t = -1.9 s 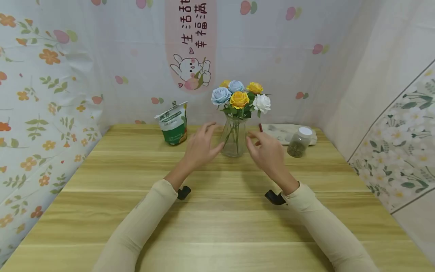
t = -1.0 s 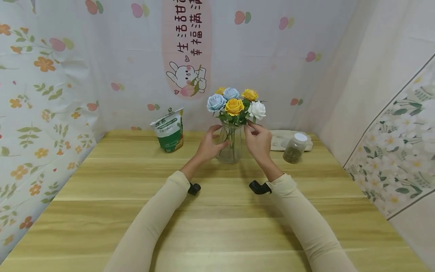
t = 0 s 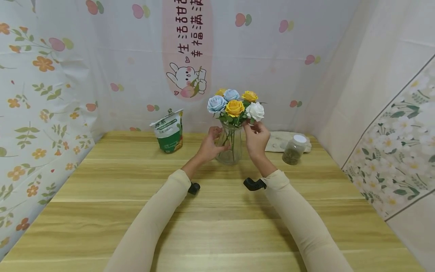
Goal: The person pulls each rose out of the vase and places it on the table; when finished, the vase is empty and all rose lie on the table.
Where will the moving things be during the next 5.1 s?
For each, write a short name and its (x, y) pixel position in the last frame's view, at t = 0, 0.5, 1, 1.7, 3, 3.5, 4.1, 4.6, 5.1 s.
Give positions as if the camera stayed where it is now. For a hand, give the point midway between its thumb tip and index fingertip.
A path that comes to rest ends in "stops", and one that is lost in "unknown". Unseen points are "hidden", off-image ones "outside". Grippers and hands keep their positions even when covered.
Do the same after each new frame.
white rose: (255, 112) (256, 113) (258, 111) (268, 99) (288, 80) (315, 68) (341, 74) (311, 100) (297, 113)
right hand: (249, 121) (247, 119) (246, 119) (256, 110) (274, 95) (290, 87) (311, 98) (298, 124) (294, 137)

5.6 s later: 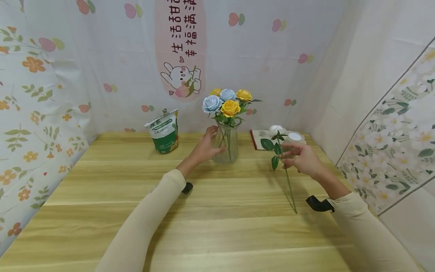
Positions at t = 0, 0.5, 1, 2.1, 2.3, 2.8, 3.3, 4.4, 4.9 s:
white rose: (277, 131) (276, 153) (280, 159) (275, 160) stops
right hand: (284, 153) (286, 168) (292, 173) (294, 166) (289, 161) (270, 150) (247, 137) (232, 128) (233, 127)

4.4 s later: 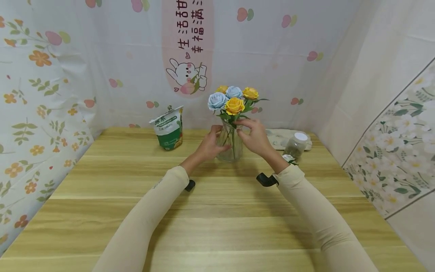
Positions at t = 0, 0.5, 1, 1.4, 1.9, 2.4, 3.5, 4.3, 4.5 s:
yellow rose: (235, 107) (236, 106) (243, 98) (251, 90) (251, 87) (256, 90) (308, 67) (335, 70) (325, 78)
right hand: (238, 126) (239, 125) (242, 119) (244, 114) (245, 112) (248, 110) (277, 91) (299, 107) (297, 116)

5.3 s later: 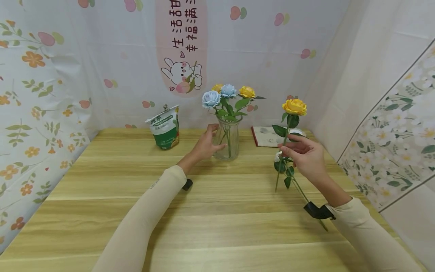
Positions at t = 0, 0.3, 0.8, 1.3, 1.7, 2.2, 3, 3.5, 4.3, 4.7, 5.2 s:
yellow rose: (294, 108) (286, 117) (274, 128) (267, 141) (264, 145) (262, 150) (260, 152) (262, 149) (253, 152) stops
right hand: (286, 141) (283, 148) (279, 159) (280, 169) (278, 171) (277, 173) (274, 175) (276, 174) (261, 163) (249, 154) (239, 131)

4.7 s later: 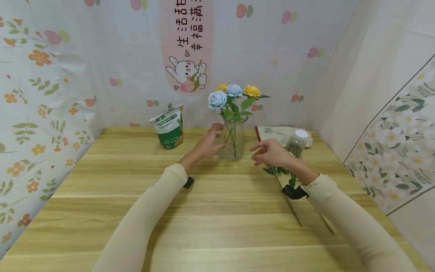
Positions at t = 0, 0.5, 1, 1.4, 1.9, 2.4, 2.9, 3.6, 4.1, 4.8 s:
light blue rose: (234, 91) (234, 91) (234, 91) (235, 90) (238, 89) (238, 88) (242, 86) (255, 77) (264, 80) (278, 72)
right hand: (254, 154) (244, 131) (239, 115) (237, 115) (239, 114) (238, 113) (241, 111) (248, 102) (251, 104) (259, 97)

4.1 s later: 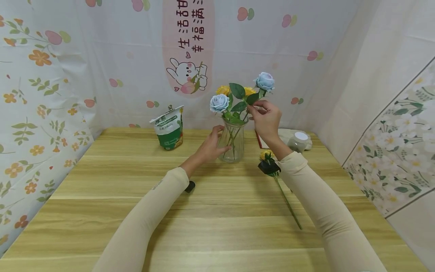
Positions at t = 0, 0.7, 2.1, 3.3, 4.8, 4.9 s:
light blue rose: (265, 82) (278, 75) (315, 66) (272, 130) (256, 153) (256, 153)
right hand: (252, 106) (259, 99) (289, 99) (273, 162) (270, 178) (269, 178)

